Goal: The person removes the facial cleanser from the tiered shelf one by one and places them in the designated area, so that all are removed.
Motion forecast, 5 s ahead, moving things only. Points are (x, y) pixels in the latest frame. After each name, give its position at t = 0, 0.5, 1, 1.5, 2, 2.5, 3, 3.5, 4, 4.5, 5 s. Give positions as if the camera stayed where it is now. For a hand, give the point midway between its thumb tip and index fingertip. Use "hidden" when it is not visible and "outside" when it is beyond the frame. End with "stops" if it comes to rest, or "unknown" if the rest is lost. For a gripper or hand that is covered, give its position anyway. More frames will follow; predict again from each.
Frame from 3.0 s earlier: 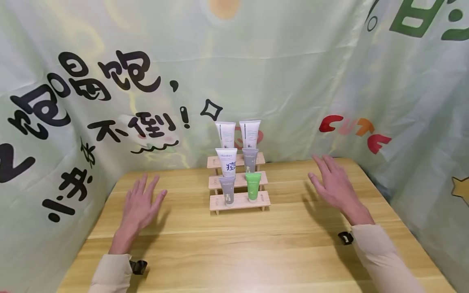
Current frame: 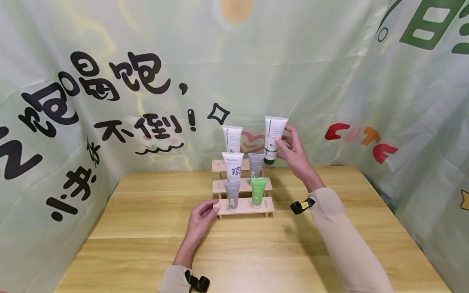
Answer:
white tube with dark green cap: (273, 140) (290, 151) (295, 164) (291, 167) (286, 177) (283, 180) stops
right hand: (282, 132) (300, 141) (308, 153) (301, 162) (293, 174) (288, 177) (290, 178) (290, 179) (296, 176) (295, 165) (279, 144)

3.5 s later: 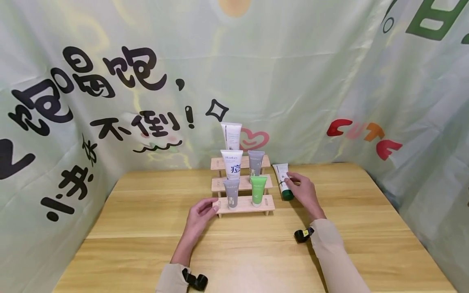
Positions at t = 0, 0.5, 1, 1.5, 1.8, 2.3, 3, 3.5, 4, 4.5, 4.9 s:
white tube with dark green cap: (232, 142) (232, 142) (232, 142) (232, 142) (232, 142) (232, 142) (235, 140) (251, 121) (273, 128) (285, 150) (296, 168)
right hand: (291, 177) (297, 174) (296, 163) (280, 141) (263, 131) (243, 129) (240, 132) (259, 113) (281, 114) (294, 133) (307, 147)

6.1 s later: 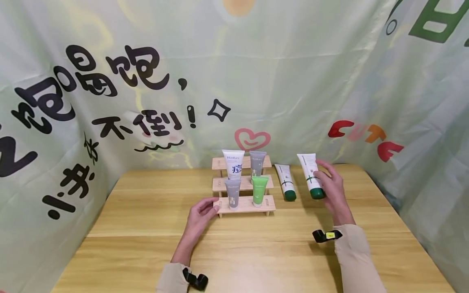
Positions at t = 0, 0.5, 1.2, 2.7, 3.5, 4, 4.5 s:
right hand: (320, 165) (317, 170) (312, 174) (323, 165) (300, 161) (281, 163) (268, 161)

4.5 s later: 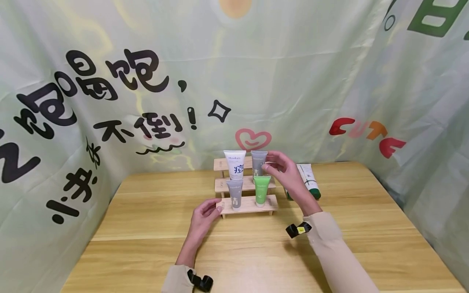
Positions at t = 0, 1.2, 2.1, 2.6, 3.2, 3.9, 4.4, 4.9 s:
gray tube with white cap: (258, 167) (275, 160) (306, 160) (322, 163) (328, 173) (326, 181) stops
right hand: (269, 160) (283, 156) (314, 159) (332, 160) (336, 171) (333, 178) (333, 179) (338, 179)

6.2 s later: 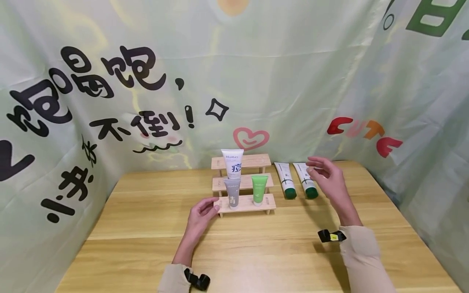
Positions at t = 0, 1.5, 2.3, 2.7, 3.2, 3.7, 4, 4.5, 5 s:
white tube with blue band and lettering: (233, 168) (233, 167) (246, 154) (270, 144) (300, 156) (308, 178) (307, 184) (303, 196) (300, 211)
right hand: (313, 163) (240, 156) (255, 145) (283, 133) (316, 139) (320, 160) (317, 167) (313, 179) (307, 194)

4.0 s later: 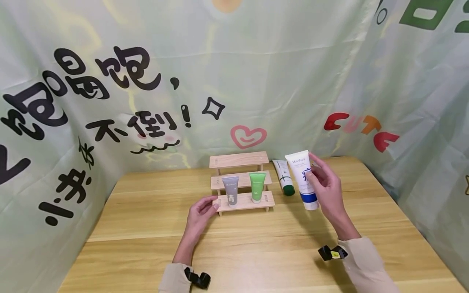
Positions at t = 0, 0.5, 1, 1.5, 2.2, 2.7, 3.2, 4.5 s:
white tube with blue band and lettering: (304, 181) (301, 193) (298, 208) (296, 216) (298, 219) stops
right hand: (314, 164) (311, 175) (304, 190) (300, 199) (301, 202) (302, 205) (306, 202) (276, 184)

